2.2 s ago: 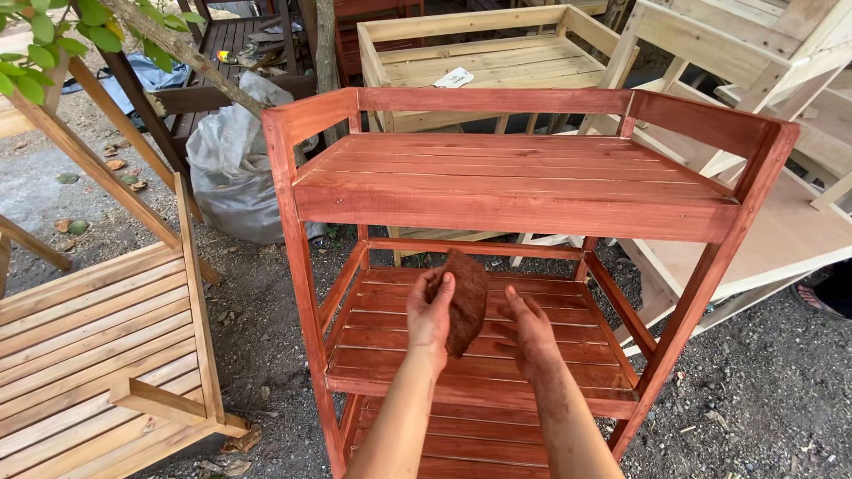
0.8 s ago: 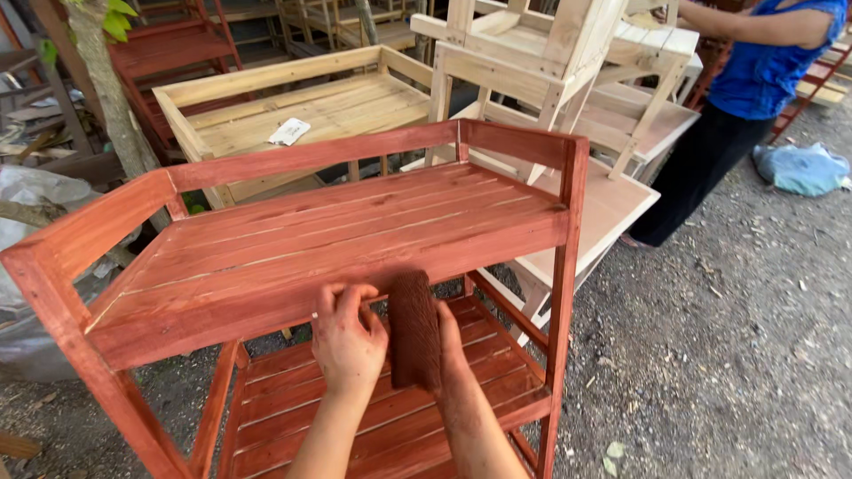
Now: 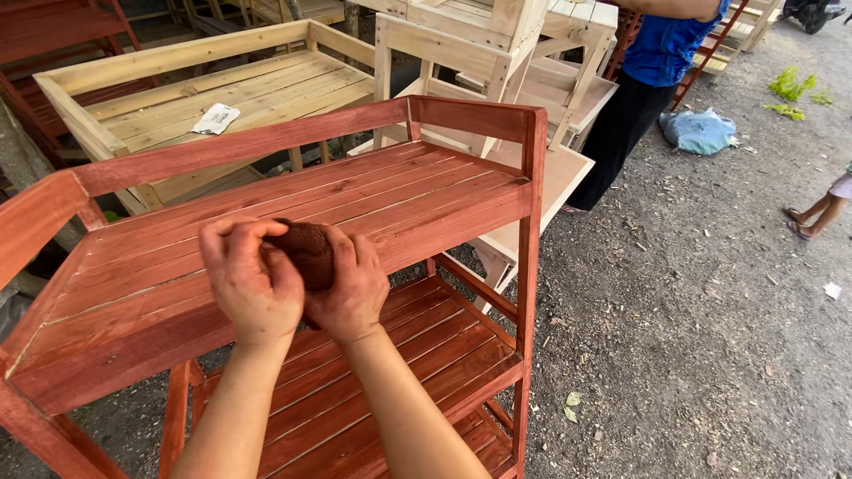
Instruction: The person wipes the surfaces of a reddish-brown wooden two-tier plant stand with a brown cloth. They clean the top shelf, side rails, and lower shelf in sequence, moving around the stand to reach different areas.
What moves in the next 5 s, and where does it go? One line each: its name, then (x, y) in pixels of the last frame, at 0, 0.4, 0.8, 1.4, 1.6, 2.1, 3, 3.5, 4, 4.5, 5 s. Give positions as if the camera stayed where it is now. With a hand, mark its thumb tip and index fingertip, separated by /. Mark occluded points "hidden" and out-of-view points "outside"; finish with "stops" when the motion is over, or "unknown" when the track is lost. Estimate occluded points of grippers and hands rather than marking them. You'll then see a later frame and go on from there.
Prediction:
brown cloth: (305, 255) (420, 224) (439, 216) (261, 273) (226, 287) outside (411, 245) (531, 203) (468, 244) (537, 208) (351, 260)
left hand: (267, 252)/(277, 232) (332, 235)/(333, 216) (370, 217)/(359, 194) (180, 267)/(168, 251) (44, 363)/(27, 341) outside (337, 288)/(329, 258) (379, 284)/(362, 248) (383, 290)/(368, 255) (387, 291)/(372, 258) (278, 349)/(247, 291)
right hand: (296, 269)/(331, 221) (398, 227)/(443, 197) (410, 222)/(458, 199) (235, 294)/(289, 252) (192, 305)/(257, 266) outside (402, 267)/(429, 226) (517, 212)/(553, 189) (468, 262)/(476, 234) (524, 215)/(556, 194) (333, 295)/(354, 252)

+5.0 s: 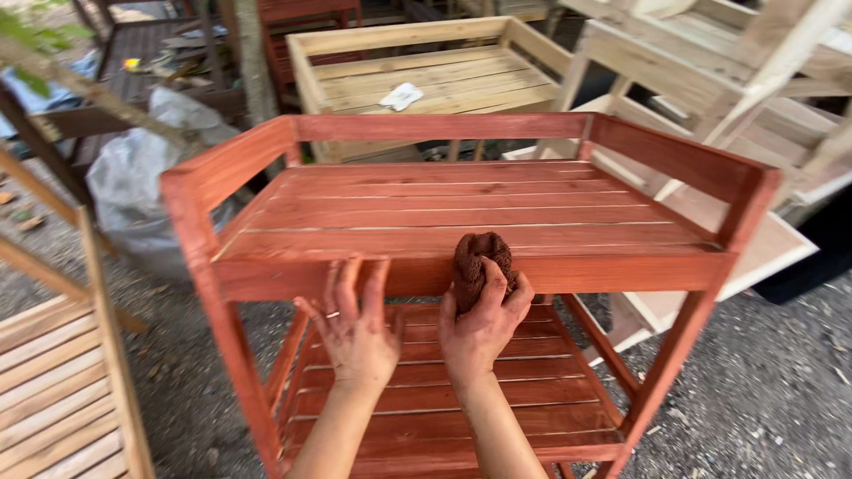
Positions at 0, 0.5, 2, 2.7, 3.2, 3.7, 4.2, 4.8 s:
brown cloth: (481, 266) (243, 262) (212, 302) (267, 239) (249, 252) (249, 237) (362, 224) (618, 217)
left hand: (389, 321)/(382, 261) (180, 359)/(146, 310) (105, 340)/(74, 292) (251, 272)/(169, 214) (244, 279)/(182, 218) (255, 271)/(178, 214) (261, 257)/(214, 210) (383, 221)/(375, 189)
right hand: (452, 292)/(486, 260) (223, 289)/(233, 248) (202, 306)/(216, 256) (250, 245)/(249, 215) (234, 253)/(239, 230) (238, 224)/(245, 208) (352, 221)/(359, 201) (606, 212)/(628, 186)

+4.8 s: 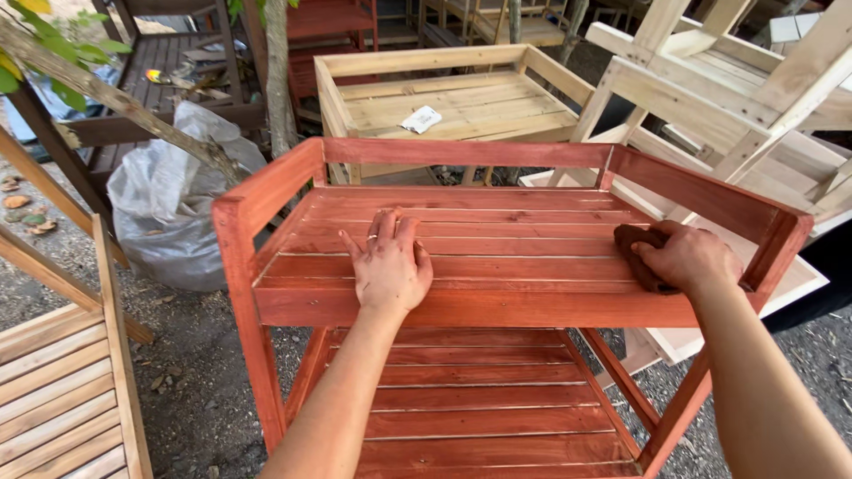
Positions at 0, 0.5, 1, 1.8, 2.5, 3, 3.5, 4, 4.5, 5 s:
brown cloth: (643, 254) (440, 260) (670, 246) (574, 245) (622, 231) (431, 230) (406, 254) (541, 227) (640, 224) (665, 236)
left hand: (419, 252)/(412, 221) (414, 258)/(398, 206) (409, 257)/(402, 223) (510, 265)/(503, 235) (513, 261)/(508, 217) (433, 238)/(435, 204) (404, 242)/(403, 213) (476, 248)/(466, 224) (480, 250)/(463, 231) (474, 256)/(461, 239)
right hand: (631, 249)/(652, 224) (439, 255)/(440, 240) (655, 253)/(657, 230) (583, 265)/(569, 243) (618, 239)/(619, 222) (428, 248)/(419, 238) (377, 237)/(388, 222) (547, 244)/(541, 229) (644, 234)/(643, 213) (670, 254)/(666, 227)

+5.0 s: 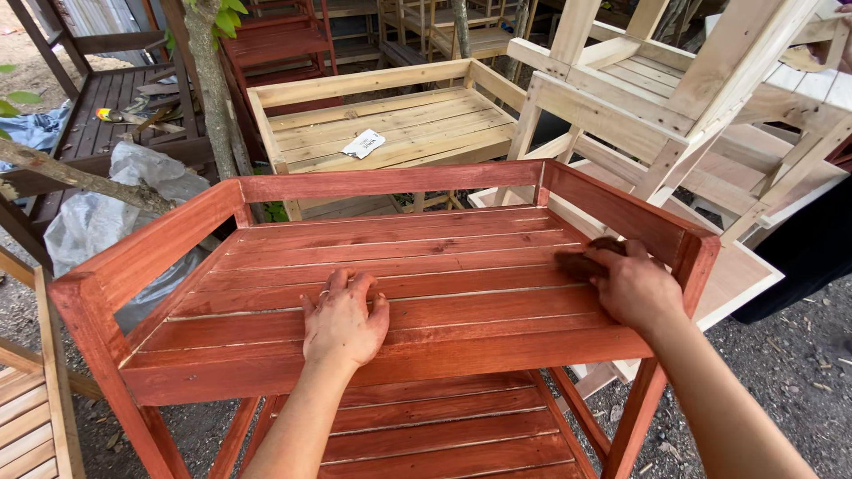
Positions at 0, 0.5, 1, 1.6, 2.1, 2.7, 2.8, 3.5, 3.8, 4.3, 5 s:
brown cloth: (587, 261) (488, 263) (249, 280) (292, 281) (273, 278) (241, 277) (306, 281) (215, 260) (243, 265) (517, 246) (278, 266)
left hand: (379, 301)/(368, 282) (352, 289)/(347, 263) (193, 292)/(172, 258) (163, 278)/(174, 256) (211, 283)/(192, 254) (209, 300)/(201, 280) (211, 299)/(200, 279) (219, 300)/(198, 267) (216, 302)/(209, 277) (294, 303)/(289, 279) (286, 311)/(232, 253)
right hand: (593, 280)/(588, 250) (492, 278)/(489, 258) (263, 296)/(247, 273) (316, 298)/(289, 287) (295, 296)/(268, 287) (260, 287)/(239, 285) (338, 292)/(303, 286) (222, 276)/(199, 262) (254, 277)/(238, 267) (522, 259)/(513, 244) (283, 286)/(266, 278)

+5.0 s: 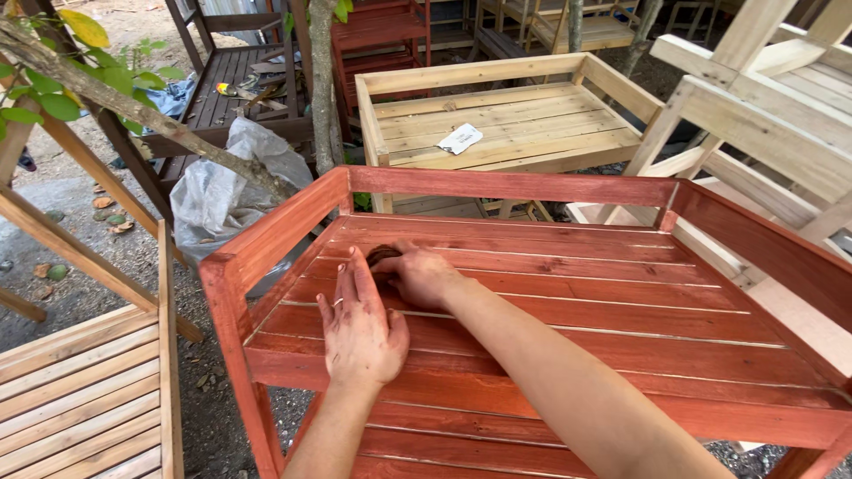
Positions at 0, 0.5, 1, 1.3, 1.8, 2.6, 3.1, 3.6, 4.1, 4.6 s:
brown cloth: (385, 263) (700, 280) (565, 276) (428, 276) (712, 298) (271, 300) (540, 364) (350, 340) (344, 333) (758, 405)
left hand: (393, 314)/(352, 249) (427, 310)/(405, 255) (436, 310)/(428, 264) (421, 302)/(411, 257) (427, 306)/(424, 283) (202, 340)/(221, 302) (325, 329)/(349, 292) (244, 359)/(238, 305) (304, 350)/(308, 303) (531, 358)/(559, 327)
right hand: (387, 285)/(371, 274) (719, 296)/(697, 268) (567, 292)/(558, 275) (429, 297)/(410, 277) (723, 320)/(692, 293) (277, 324)/(264, 306) (565, 416)/(521, 375) (349, 383)/(325, 370) (348, 385)/(324, 343) (763, 445)/(744, 423)

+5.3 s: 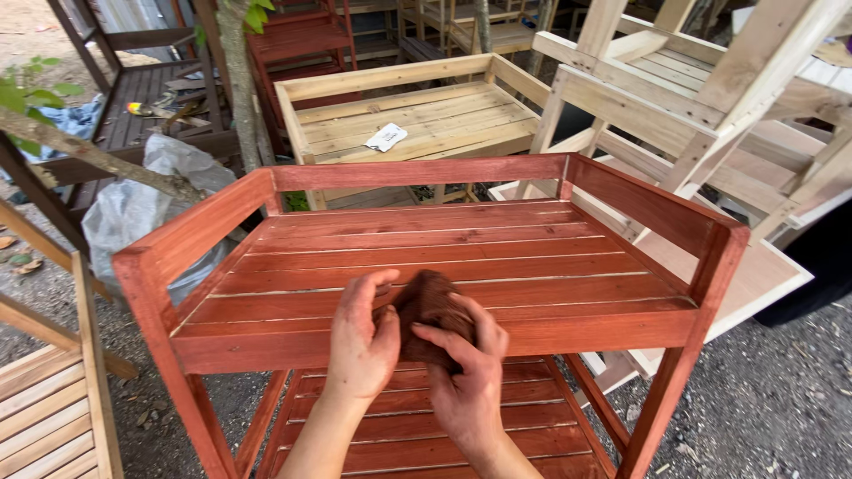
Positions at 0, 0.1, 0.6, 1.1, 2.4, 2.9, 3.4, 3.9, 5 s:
brown cloth: (429, 317) (392, 304) (398, 225) (428, 241) (432, 253) (437, 223) (383, 214) (426, 197) (463, 234)
left hand: (385, 310)/(391, 274) (359, 292)/(352, 260) (404, 216)/(406, 210) (410, 219)/(422, 218) (420, 234)/(416, 214) (422, 237)/(387, 231) (372, 190)/(369, 189) (443, 212)/(409, 181) (454, 248)/(460, 227)
right hand: (435, 361)/(420, 328) (407, 341)/(396, 303) (403, 236)/(414, 184) (484, 187)/(475, 153) (450, 261)/(444, 239) (436, 250)/(451, 211) (465, 196)/(471, 156) (553, 179)/(551, 168) (606, 187)/(597, 180)

